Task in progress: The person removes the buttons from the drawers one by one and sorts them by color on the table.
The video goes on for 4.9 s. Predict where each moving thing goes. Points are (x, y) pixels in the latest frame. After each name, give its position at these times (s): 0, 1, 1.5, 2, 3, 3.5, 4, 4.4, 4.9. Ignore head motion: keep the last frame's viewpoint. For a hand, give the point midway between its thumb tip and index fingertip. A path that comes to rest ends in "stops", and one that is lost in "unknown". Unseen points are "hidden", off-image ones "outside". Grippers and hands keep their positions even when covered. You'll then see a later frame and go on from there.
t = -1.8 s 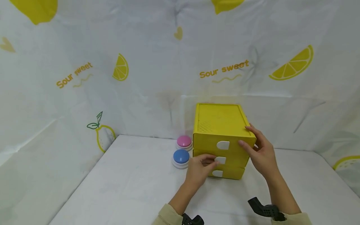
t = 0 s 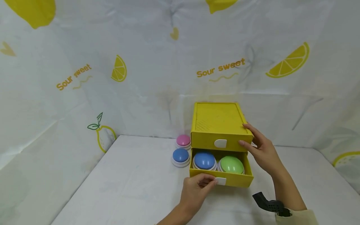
green button with white base: (231, 166) (231, 166) (231, 166) (235, 171) (235, 171) (237, 171) (237, 170) (233, 165) (206, 154)
left hand: (222, 182) (221, 172) (236, 169) (243, 170) (243, 171) (242, 171) (245, 170) (241, 163) (208, 151)

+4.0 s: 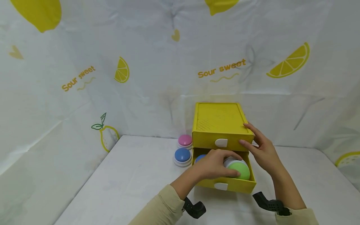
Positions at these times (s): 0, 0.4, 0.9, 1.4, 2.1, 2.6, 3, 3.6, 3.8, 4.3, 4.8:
green button with white base: (237, 169) (233, 164) (206, 153) (171, 154) (174, 170) (178, 173) (178, 173) (182, 178) stops
blue button with white base: (200, 159) (200, 159) (200, 159) (200, 159) (200, 159) (200, 159) (200, 159) (200, 159) (200, 159) (208, 163) (209, 165)
left hand: (246, 169) (241, 162) (209, 150) (174, 152) (177, 164) (181, 168) (180, 168) (199, 156) (209, 159) (214, 162) (215, 163)

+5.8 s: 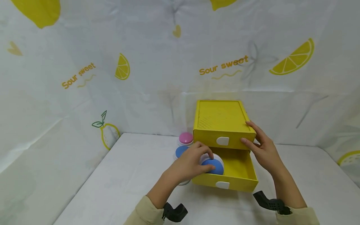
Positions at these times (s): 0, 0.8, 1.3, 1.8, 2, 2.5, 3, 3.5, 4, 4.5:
blue button with white base: (212, 165) (210, 159) (185, 145) (167, 137) (165, 141) (165, 149) (165, 151) stops
left hand: (219, 165) (217, 153) (186, 139) (166, 132) (164, 136) (164, 144) (163, 148) (165, 149) (170, 145) (196, 153)

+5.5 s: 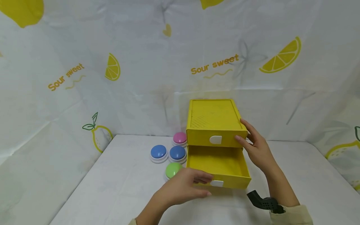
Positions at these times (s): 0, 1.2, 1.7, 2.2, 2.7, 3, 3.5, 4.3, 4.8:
yellow drawer with white tab: (218, 171) (216, 163) (218, 157) (218, 154) (214, 153) stops
yellow drawer with white tab: hidden hidden (217, 168) (217, 168) (217, 168) (216, 167) (216, 169) (215, 179) (215, 186)
left hand: (217, 188) (217, 167) (217, 158) (216, 154) (213, 166) (215, 168) (215, 170) (216, 185) (216, 195)

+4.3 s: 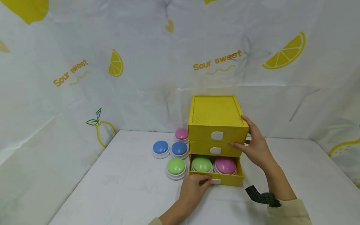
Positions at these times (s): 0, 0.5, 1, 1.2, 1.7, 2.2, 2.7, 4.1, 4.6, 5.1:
pink button with white base: (226, 166) (226, 166) (226, 166) (226, 166) (226, 166) (228, 176) (229, 177) (228, 174) (214, 170) (178, 142)
left hand: (217, 181) (217, 190) (216, 192) (215, 187) (225, 172) (230, 172) (232, 174) (238, 174) (224, 169) (184, 138)

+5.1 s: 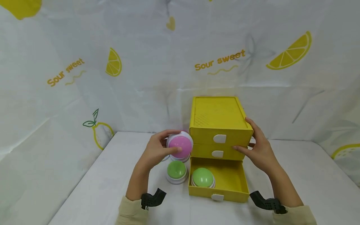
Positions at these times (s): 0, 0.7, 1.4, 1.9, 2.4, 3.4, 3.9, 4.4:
pink button with white base: (180, 146) (158, 133) (162, 134) (164, 136) stops
left hand: (186, 141) (157, 128) (162, 130) (164, 134) (165, 136) (184, 142) (203, 158) (215, 174)

